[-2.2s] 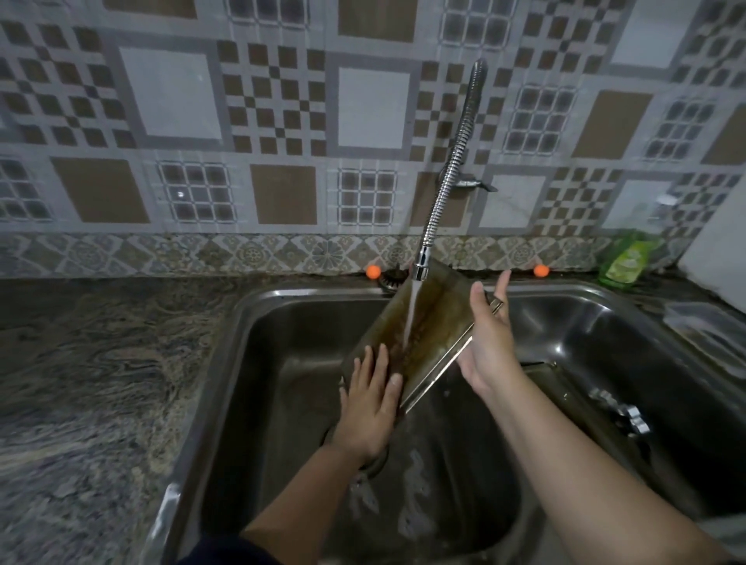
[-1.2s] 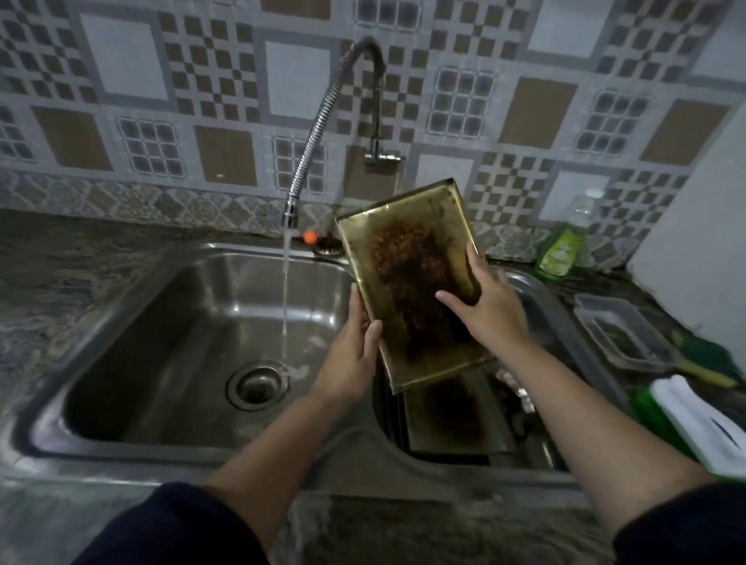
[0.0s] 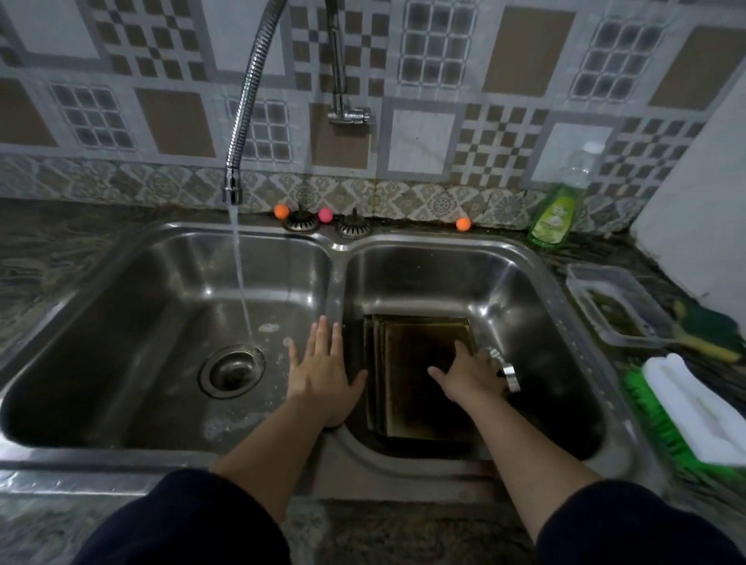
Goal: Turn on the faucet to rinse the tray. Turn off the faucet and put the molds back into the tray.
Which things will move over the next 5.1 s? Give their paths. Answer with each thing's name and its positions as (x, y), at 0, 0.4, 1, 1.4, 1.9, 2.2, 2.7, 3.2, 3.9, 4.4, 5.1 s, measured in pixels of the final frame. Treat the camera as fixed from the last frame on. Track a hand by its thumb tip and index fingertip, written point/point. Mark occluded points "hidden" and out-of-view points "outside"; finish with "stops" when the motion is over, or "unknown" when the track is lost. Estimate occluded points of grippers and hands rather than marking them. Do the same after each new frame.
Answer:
bunch of metal cookie molds: (505, 373) (505, 373) (505, 373) (505, 373) (505, 373) (505, 373) (505, 373) (496, 372) (481, 371) (481, 335) (417, 364)
chrome faucet handle: (367, 118) (367, 118) (369, 121) (377, 111) (374, 99) stops
left hand: (364, 365)/(335, 317) (299, 237)/(302, 192) (268, 131)/(236, 61) (278, 144)/(249, 77) (287, 152)/(258, 84) (287, 162)/(246, 75) (445, 303)/(449, 269) (499, 393)/(491, 335) (467, 368)/(474, 344) (478, 350)/(476, 317) (402, 353)/(375, 331)
right hand: (431, 365)/(460, 337) (377, 266)/(388, 238) (368, 134)/(370, 112) (372, 83)/(374, 81) (366, 91)/(383, 72) (371, 161)/(389, 156) (492, 318)/(499, 301) (504, 387)/(505, 345) (494, 365)/(488, 357) (491, 332)/(484, 321) (430, 370)/(427, 331)

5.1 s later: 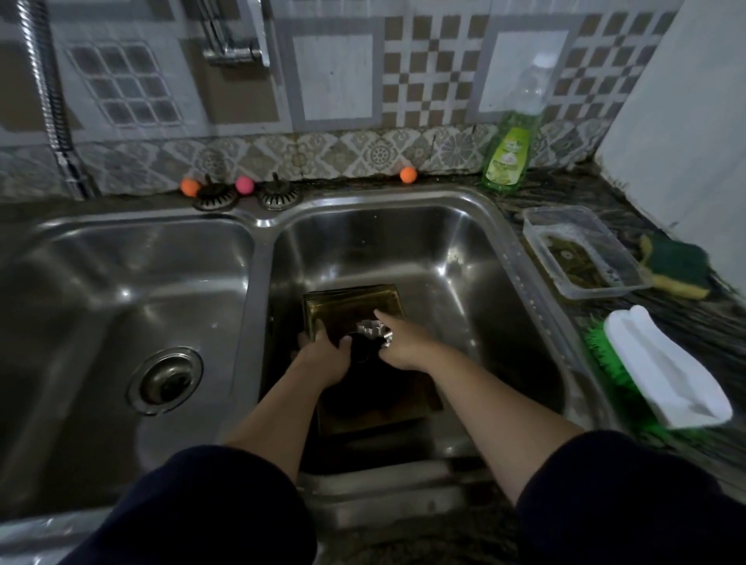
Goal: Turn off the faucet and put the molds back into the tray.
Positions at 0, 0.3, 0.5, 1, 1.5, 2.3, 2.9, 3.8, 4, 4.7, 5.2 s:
stained metal baking tray: (367, 363) (367, 363) (367, 363) (376, 352) (371, 274) outside outside outside outside outside outside
stack of metal baking trays: hidden hidden hidden hidden (360, 175) outside hidden outside outside outside outside
bunch of metal cookie molds: (369, 344) (370, 343) (373, 340) (375, 333) (379, 268) outside (214, 2) outside outside outside outside
left hand: (347, 337)/(318, 315) (364, 347)/(320, 319) (367, 350)/(333, 319) (373, 344)/(354, 324) (370, 276)/(339, 235) (312, 38)/outside (200, 55)/outside outside outside outside outside
right hand: (381, 351)/(376, 307) (381, 327)/(401, 301) (364, 331)/(385, 298) (375, 331)/(383, 310) (377, 262)/(390, 218) outside (212, 0)/outside outside outside outside outside

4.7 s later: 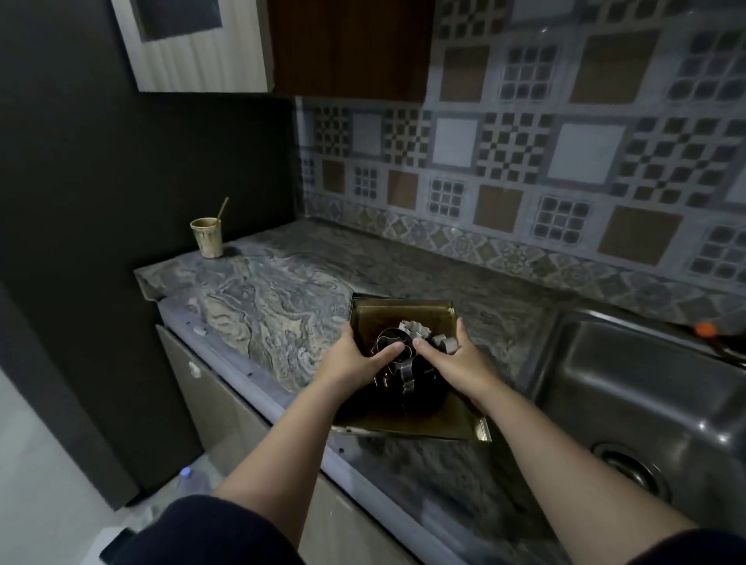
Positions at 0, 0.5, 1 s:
stained metal baking tray: (408, 370) (461, 304) (482, 291)
stack of metal baking trays: (402, 299) (466, 253) (490, 254)
bunch of metal cookie molds: (410, 353) (466, 291) (487, 282)
left hand: (403, 345)/(366, 328) (456, 275)/(440, 280) (477, 257)/(467, 264)
right hand: (415, 337)/(461, 315) (464, 273)/(496, 279) (486, 263)/(516, 275)

